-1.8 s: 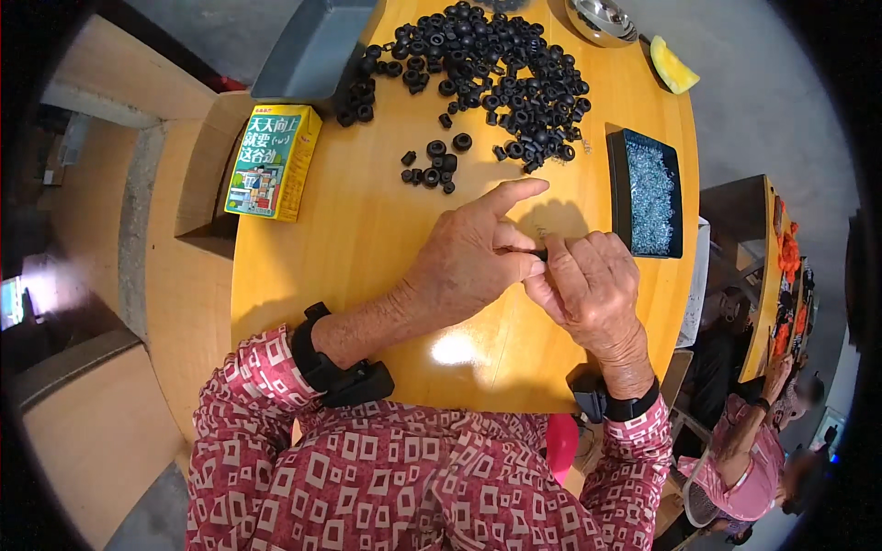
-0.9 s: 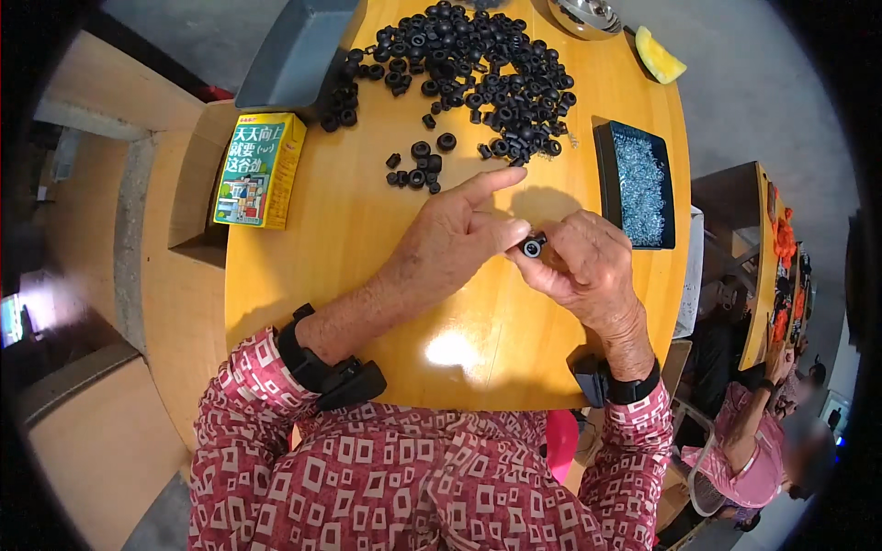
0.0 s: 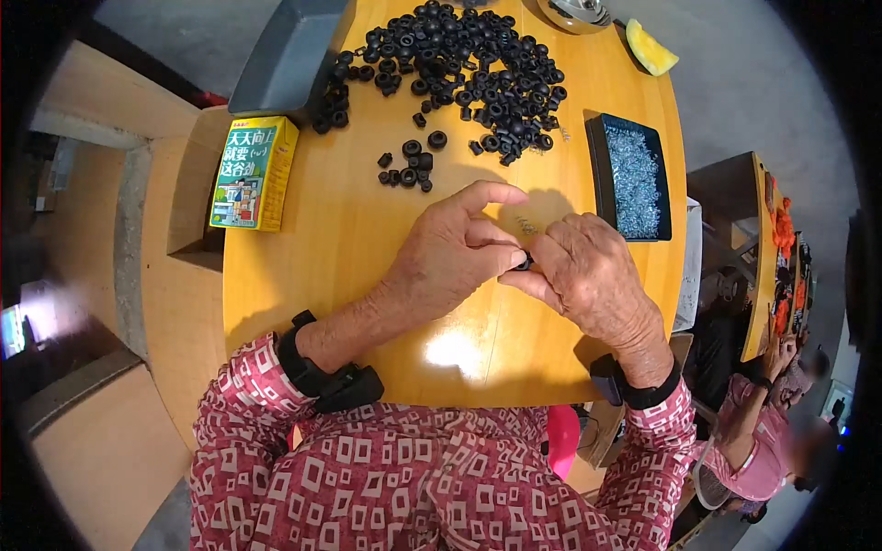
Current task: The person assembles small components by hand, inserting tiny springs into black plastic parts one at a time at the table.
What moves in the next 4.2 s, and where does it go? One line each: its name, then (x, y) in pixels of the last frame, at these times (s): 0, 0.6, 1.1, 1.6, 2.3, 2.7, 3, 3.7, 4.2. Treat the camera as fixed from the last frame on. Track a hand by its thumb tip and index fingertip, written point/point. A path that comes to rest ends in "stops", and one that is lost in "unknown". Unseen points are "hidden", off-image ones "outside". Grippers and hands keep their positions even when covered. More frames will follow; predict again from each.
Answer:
round black plastic cap: (524, 260) (525, 253) (524, 242) (520, 251) stops
small black plastic insert: (529, 256) (529, 246) stops
left hand: (511, 257)/(519, 203) (515, 250)/(516, 195) (517, 244)/(512, 181) (514, 244)/(512, 180) (515, 242)/(514, 183) (515, 241)/(519, 191) (515, 233)/(518, 194) (517, 244)/(513, 184) (518, 247)/(515, 187)
right hand: (515, 279)/(546, 259) (511, 270)/(546, 260) (529, 257)/(533, 223) (521, 261)/(529, 238) (518, 255)/(533, 226) stops

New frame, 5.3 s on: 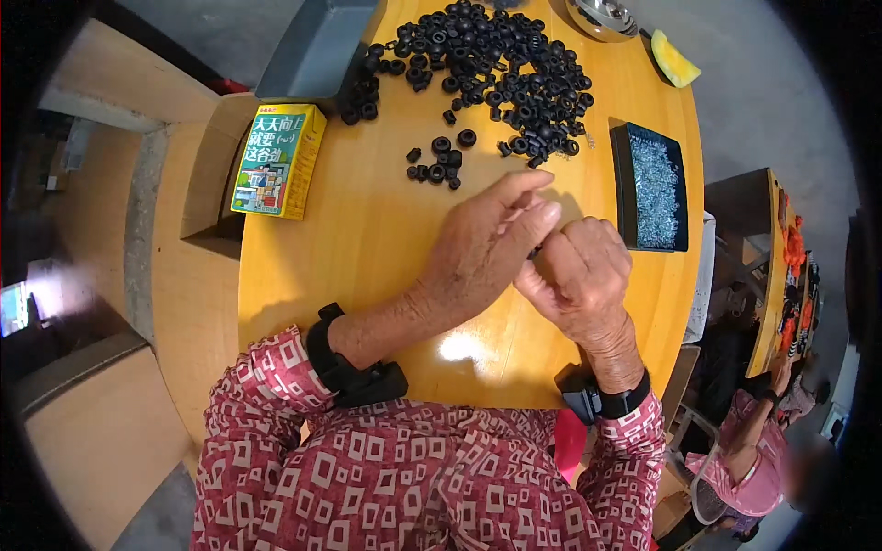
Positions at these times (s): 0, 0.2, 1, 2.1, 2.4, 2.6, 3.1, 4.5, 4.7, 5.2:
round black plastic cap: (532, 253) hidden hidden (534, 250) (522, 248) (522, 246) hidden (510, 253) (516, 259) (527, 274)
small black plastic insert: hidden hidden hidden hidden hidden hidden hidden (543, 249) (545, 260) (549, 270)
left hand: (548, 211)/(541, 188) (564, 224)/(563, 206) (560, 210)/(571, 209) (528, 249)/(527, 248) (519, 257)/(516, 258) (514, 259)/(512, 249) (520, 257)/(523, 254) (504, 258)/(518, 248) (511, 270)/(524, 253) (519, 285)/(536, 265)
right hand: (527, 252)/(547, 251) (513, 268)/(525, 250) (497, 278)/(514, 256) (531, 245)/(555, 257) (522, 258)/(546, 269) (521, 259)/(544, 265) (525, 264)/(555, 269) (537, 261)/(544, 239) (540, 272)/(545, 247) (546, 282)/(546, 255)

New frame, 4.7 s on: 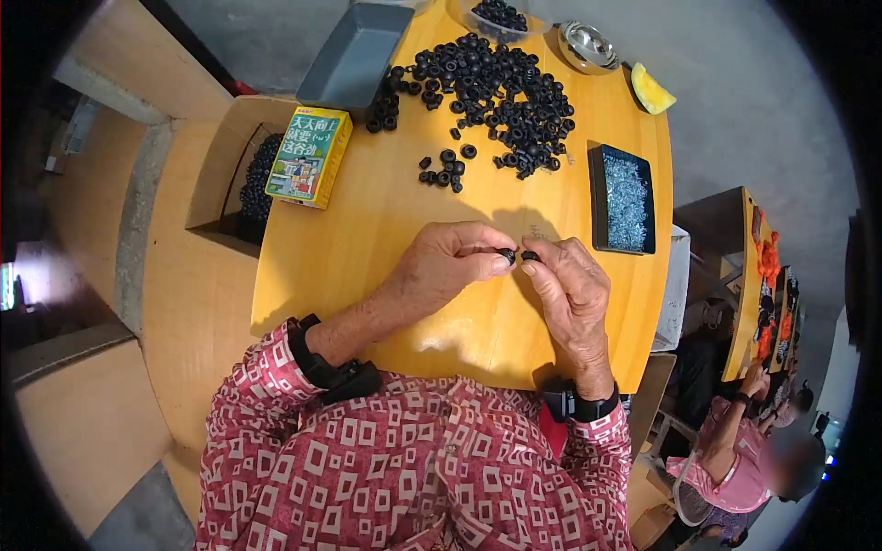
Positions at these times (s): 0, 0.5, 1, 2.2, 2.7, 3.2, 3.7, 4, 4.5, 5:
round black plastic cap: (506, 256) (515, 268) (528, 276) (528, 277) (524, 272) (525, 272) (526, 279) (528, 277) (536, 272) (538, 275)
small black plastic insert: (531, 256) (534, 265) (542, 276) (543, 276) (533, 271) (532, 270) (533, 274) (534, 277) (541, 272) (542, 274)
left hand: (501, 264)/(512, 252) (508, 276)/(523, 261) (519, 283)/(532, 271) (517, 283)/(529, 271) (515, 275)/(523, 267) (519, 280)/(524, 270) (517, 284)/(520, 277) (524, 282)/(525, 279) (528, 276)/(534, 273) (532, 275)/(537, 274)
right hand: (526, 266)/(530, 245) (532, 276)/(531, 252) (533, 285)/(541, 260) (543, 287)/(552, 272) (536, 281)/(543, 266) (533, 287)/(542, 268) (527, 291)/(542, 271) (541, 288)/(543, 274) (535, 297)/(544, 287) (532, 289)/(550, 267)

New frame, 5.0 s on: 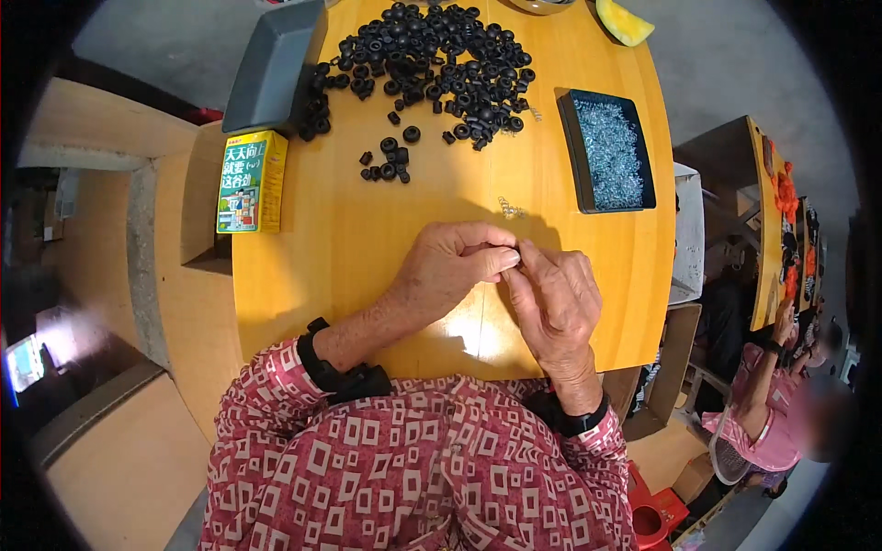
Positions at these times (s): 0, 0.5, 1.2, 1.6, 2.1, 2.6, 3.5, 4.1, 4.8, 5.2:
round black plastic cap: (515, 253) (513, 262) (524, 261) (522, 264) (512, 271) hidden hidden hidden hidden hidden
left hand: (508, 254)/(517, 250) (506, 244)/(520, 246) (513, 261)/(519, 258) (512, 257)/(515, 254) (525, 228)/(529, 219) (548, 278)/(554, 246) (493, 260)/(493, 258) (488, 253)/(492, 252) (510, 259)/(527, 243) (495, 249)/(506, 225)
right hand: (511, 270)/(525, 244) (510, 268)/(529, 247) (512, 266)/(533, 244) (514, 265)/(537, 259) (498, 264)/(518, 256) (496, 295)/(500, 276) (490, 267)/(517, 264) (486, 266)/(516, 257) (470, 297)/(474, 279) (463, 292)/(477, 268)

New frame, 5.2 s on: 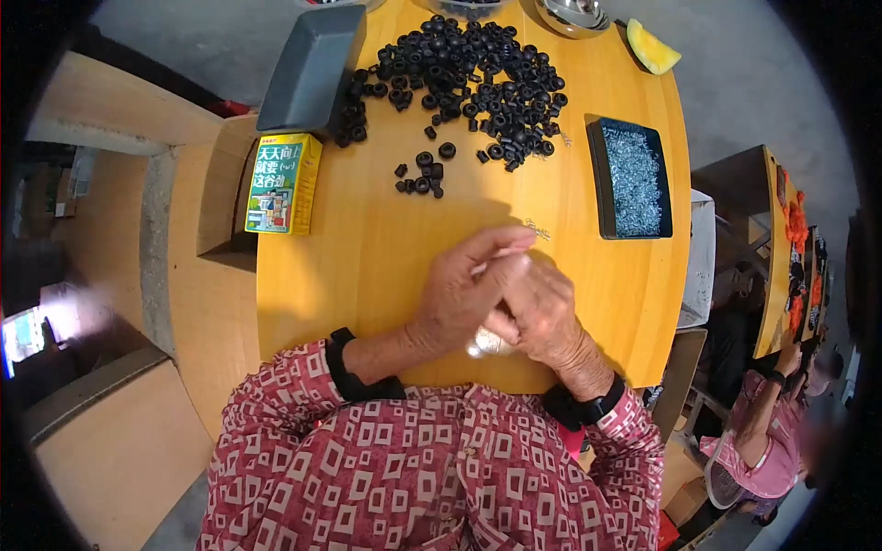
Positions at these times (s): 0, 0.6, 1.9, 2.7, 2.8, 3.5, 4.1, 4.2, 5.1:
round black plastic cap: hidden (528, 280) (526, 273) (512, 260) (511, 261) (516, 269) (517, 266) (515, 265) hidden
small black plastic insert: hidden (541, 274) (535, 279) (534, 262) stops
left hand: (520, 268)/(532, 245) (503, 264)/(511, 261) (512, 270)/(520, 258) (501, 268)/(508, 247) (501, 268)/(508, 247) (504, 279)/(512, 254) (507, 276)/(514, 253) (505, 275)/(514, 254) (505, 288)/(530, 273)
right hand: (484, 306)/(499, 285) (509, 282)/(542, 258) (518, 287)/(524, 251) (532, 273)/(531, 251) (531, 274)/(533, 250) (524, 283)/(530, 262) (539, 283)/(543, 264) (553, 278)/(556, 262) (539, 269)/(517, 257)

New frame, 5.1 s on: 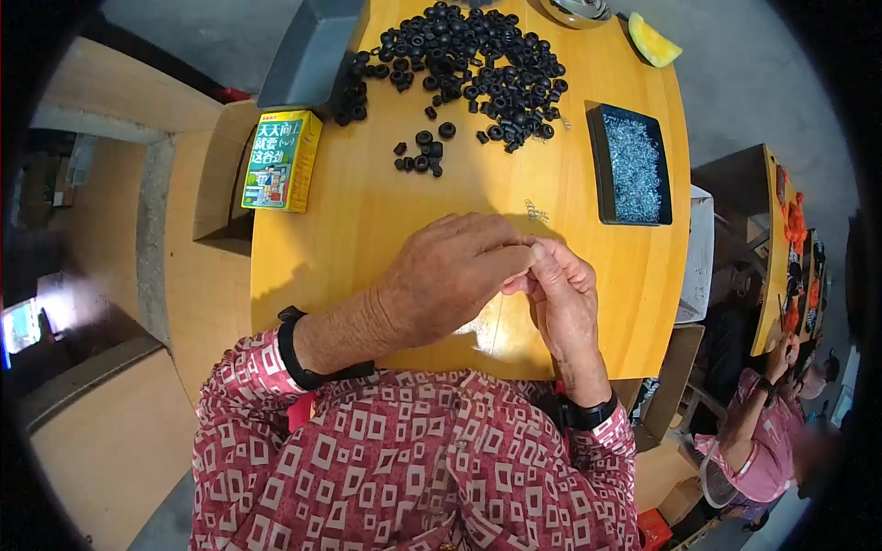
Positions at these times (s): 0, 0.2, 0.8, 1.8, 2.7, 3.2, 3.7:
round black plastic cap: hidden hidden hidden (533, 243) hidden hidden (483, 254)
left hand: (502, 270)/(528, 255) (502, 273)/(531, 256) (512, 232)/(529, 232) (524, 241)/(528, 245) (524, 253)/(531, 259) (525, 262)/(528, 273) (524, 270)/(522, 265)
right hand: (537, 252)/(515, 241) (542, 257)/(525, 242) (557, 246)/(546, 207) (571, 258)/(555, 192) (533, 274)/(540, 251) (529, 279)/(541, 261) (534, 277)/(541, 264)

